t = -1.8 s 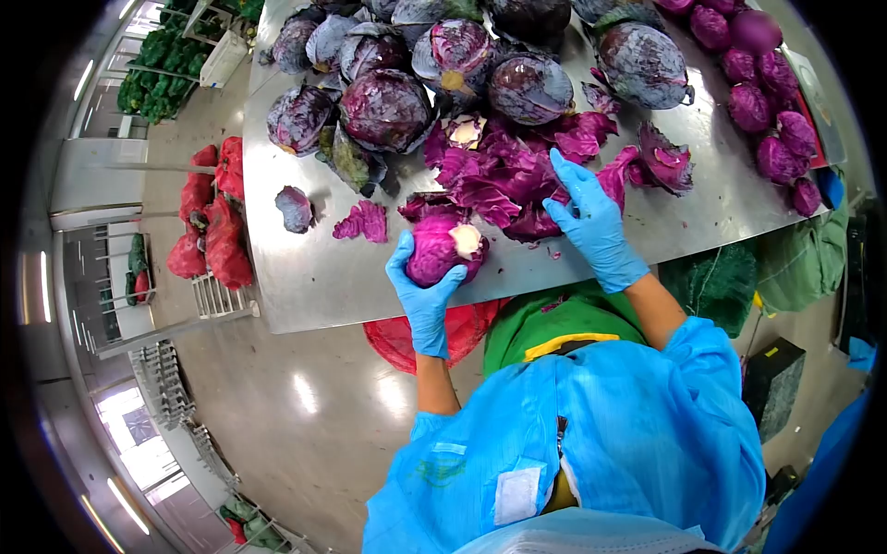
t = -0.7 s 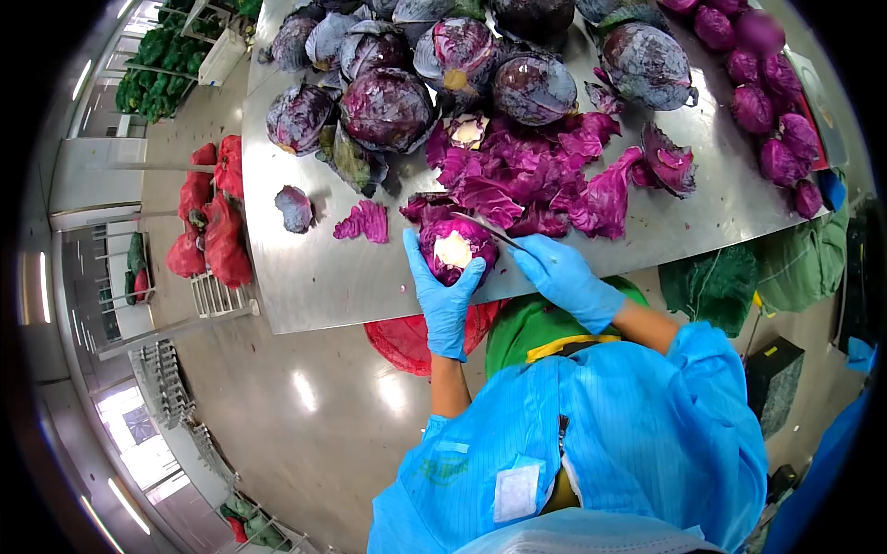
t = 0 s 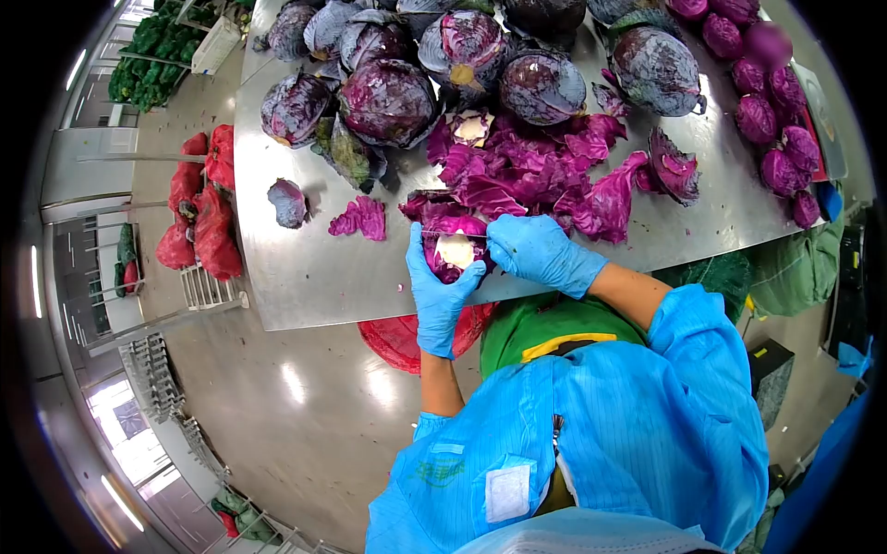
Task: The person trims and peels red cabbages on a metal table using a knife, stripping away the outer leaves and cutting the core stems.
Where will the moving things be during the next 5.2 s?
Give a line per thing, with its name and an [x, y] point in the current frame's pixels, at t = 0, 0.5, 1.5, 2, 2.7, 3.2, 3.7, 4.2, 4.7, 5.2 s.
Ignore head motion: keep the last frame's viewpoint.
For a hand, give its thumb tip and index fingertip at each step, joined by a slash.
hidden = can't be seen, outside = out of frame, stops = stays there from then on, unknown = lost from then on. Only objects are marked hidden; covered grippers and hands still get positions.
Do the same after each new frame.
trimmed red cabbage: [455, 249] [458, 242] [462, 270] [458, 263] [483, 279] [465, 265] [472, 262] [478, 250] [489, 253] [479, 250]
curved steel knife: [475, 237] [464, 231] [483, 251] [492, 240] [475, 247] [461, 253] [479, 239] [497, 225] [487, 203] [474, 273]
left hand: [483, 265]/[419, 226] [481, 262]/[420, 224] [479, 284]/[427, 241] [466, 283]/[411, 241] [506, 300]/[446, 253] [484, 273]/[437, 218] [491, 289]/[433, 221] [496, 276]/[441, 209] [498, 288]/[461, 211] [503, 272]/[454, 205]
right hand: [491, 247]/[499, 240] [495, 231]/[498, 224] [475, 255]/[477, 242] [483, 268]/[481, 213] [513, 203]/[504, 192] [473, 269]/[441, 229] [492, 160]/[490, 146] [492, 253]/[462, 209] [497, 200]/[497, 186] [490, 267]/[472, 242]

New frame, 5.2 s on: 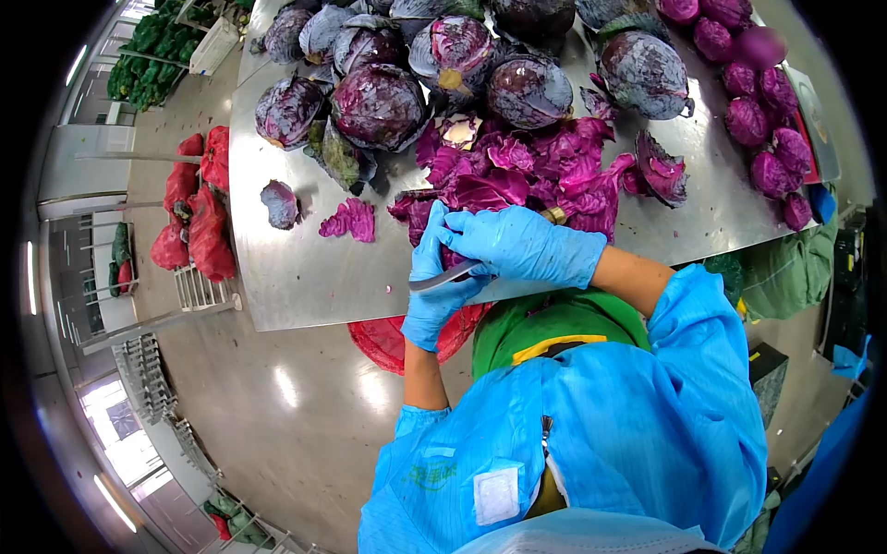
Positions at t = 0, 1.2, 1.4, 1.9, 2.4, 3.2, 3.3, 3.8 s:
trimmed red cabbage: [464, 251] [473, 240] [476, 249] [472, 253] [484, 259] [487, 262] [487, 262] [477, 250]
curved steel knife: [459, 273] [509, 193] [502, 194] [489, 236] [493, 229] [488, 211] [496, 211] hidden
left hand: [488, 272]/[440, 207] [497, 267]/[433, 221] [491, 280]/[451, 216] [496, 277]/[443, 224] [505, 279]/[451, 230] [502, 296]/[450, 229] [502, 297]/[453, 228] [487, 275]/[438, 219]
right hand: [475, 268]/[457, 243] [490, 242]/[486, 197] [488, 246]/[489, 220] [472, 273]/[481, 210] [520, 230]/[526, 224] [489, 253]/[493, 229] [494, 252]/[501, 233] [554, 218]/[561, 168]

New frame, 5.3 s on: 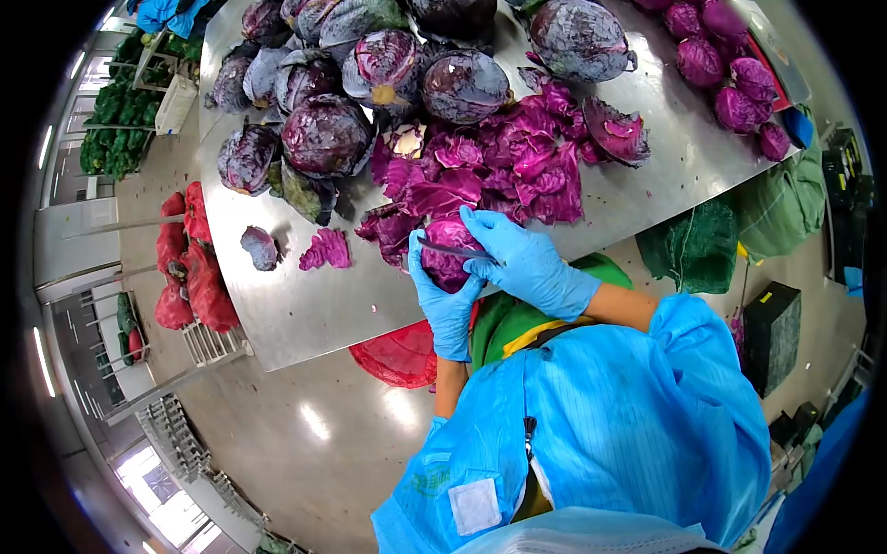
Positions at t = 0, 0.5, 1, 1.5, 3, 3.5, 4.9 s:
trimmed red cabbage: [450, 252] [464, 252] [458, 251] [425, 257] [430, 266] [423, 272] [446, 249]
curved steel knife: [460, 252] [518, 211] [574, 172] [476, 206] [438, 196] [458, 169] [460, 239]
left hand: [483, 272]/[416, 237] [494, 271]/[431, 233] [485, 269]/[418, 234] [451, 290]/[387, 224] [412, 286]/[368, 258] [375, 285]/[420, 247] [479, 266]/[413, 227]
right hand: [469, 268]/[465, 212] [484, 258]/[500, 232] [554, 192]/[562, 160] [466, 235]/[466, 240] [444, 216]/[438, 224] [459, 203]/[467, 205] [482, 248]/[488, 244]

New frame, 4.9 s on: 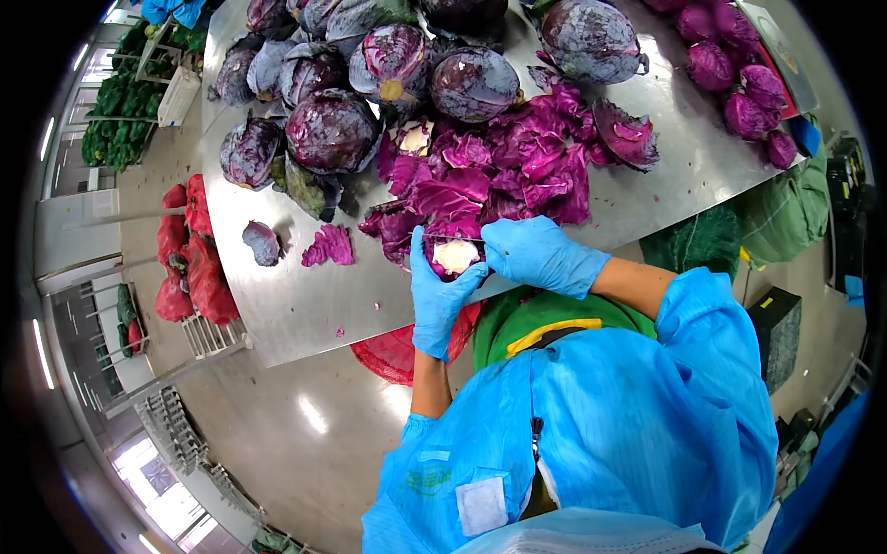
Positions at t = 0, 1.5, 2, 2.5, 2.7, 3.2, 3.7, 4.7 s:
trimmed red cabbage: [452, 249] [467, 260] [469, 256] [435, 264] [439, 257] [448, 254] [449, 259] [465, 260]
curved steel knife: [467, 240] [459, 205] [461, 218] [449, 217] [444, 216] [457, 204] [456, 198] [479, 226]
left hand: [486, 267]/[419, 226] [493, 277]/[432, 230] [490, 276]/[435, 230] [450, 282]/[393, 258] [471, 271]/[397, 254] [473, 265]/[408, 252] [479, 267]/[410, 249] [495, 272]/[422, 248]
right hand: [489, 249]/[495, 245] [478, 254]/[468, 213] [484, 248]/[468, 216] [492, 173]/[483, 129] [457, 266]/[472, 233] [470, 247]/[471, 230] [470, 239]/[466, 223] [503, 243]/[507, 233]

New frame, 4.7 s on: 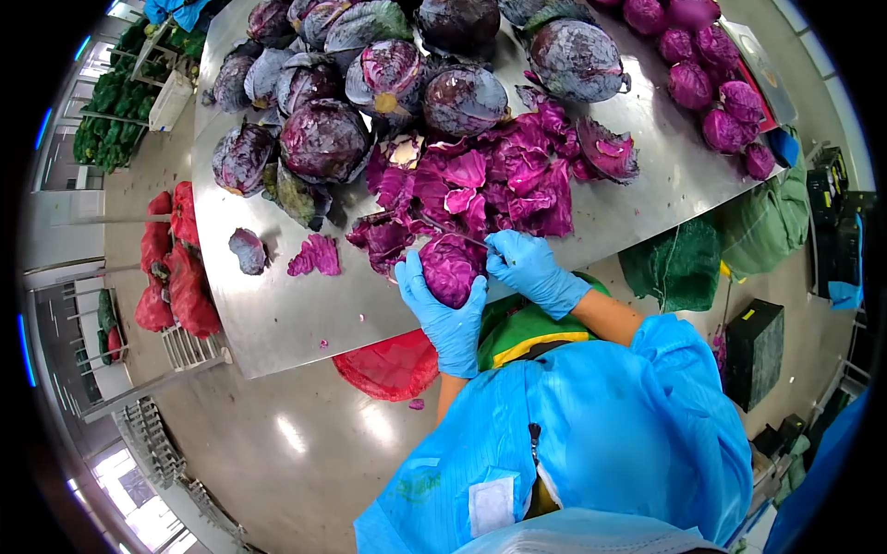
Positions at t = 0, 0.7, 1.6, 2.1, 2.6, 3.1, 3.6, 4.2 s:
trimmed red cabbage: [452, 269] [425, 278] [425, 273] [417, 272] [417, 271] [425, 258] [420, 268] [420, 266]
curved steel knife: [466, 237] hidden [433, 271] [400, 232] [427, 256] [425, 207] [422, 241] [419, 281]
left hand: [481, 281]/[411, 255] [421, 299]/[387, 276] [451, 286]/[378, 257] [425, 284]/[388, 241] [413, 286]/[384, 251] [438, 275]/[387, 238] [424, 284]/[386, 248] [423, 280]/[387, 242]
right hand: [489, 253]/[493, 244] [470, 266]/[466, 218] [460, 262]/[456, 248] [426, 273]/[411, 244] [457, 243]/[442, 226] [437, 257]/[431, 217] [445, 274]/[424, 231] [441, 253]/[444, 242]

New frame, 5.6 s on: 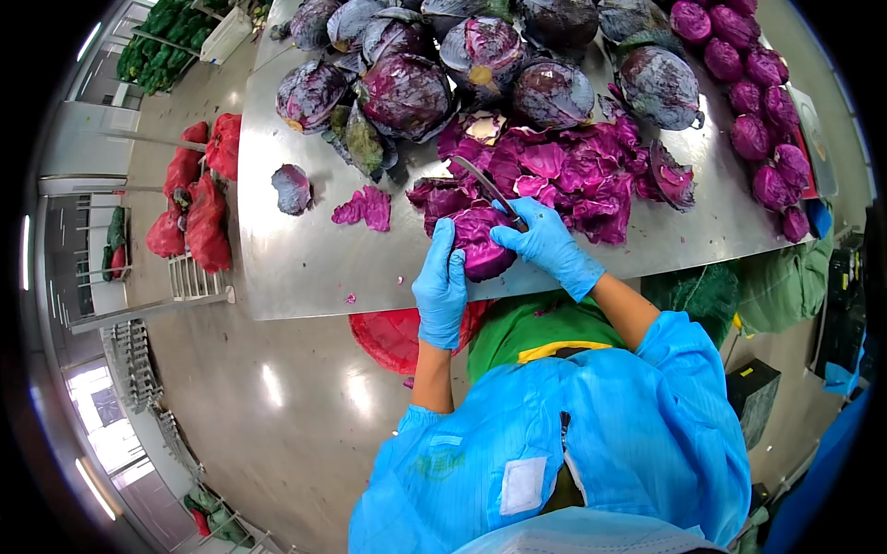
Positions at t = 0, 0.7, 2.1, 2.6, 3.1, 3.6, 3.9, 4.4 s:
trimmed red cabbage: [481, 242] [489, 248] [499, 226] [502, 218] [506, 216] [515, 227] [510, 235] [503, 236]
curved steel knife: [492, 190] [494, 220] [515, 227] [504, 232] [506, 228] [534, 200] [541, 213] [520, 199]
left hand: [460, 250]/[448, 224] [515, 260]/[452, 216] [531, 249]/[455, 200] [527, 249]/[469, 191] [535, 243]/[473, 188] [533, 261]/[485, 190] [520, 251]/[490, 205] [496, 246]/[476, 208]
right hand: [490, 235]/[497, 207] [517, 237]/[511, 210] [531, 244]/[527, 216] [530, 235]/[527, 219] [534, 223]/[533, 211] [561, 199]/[561, 185] [555, 216]/[555, 211] [519, 243]/[522, 196]

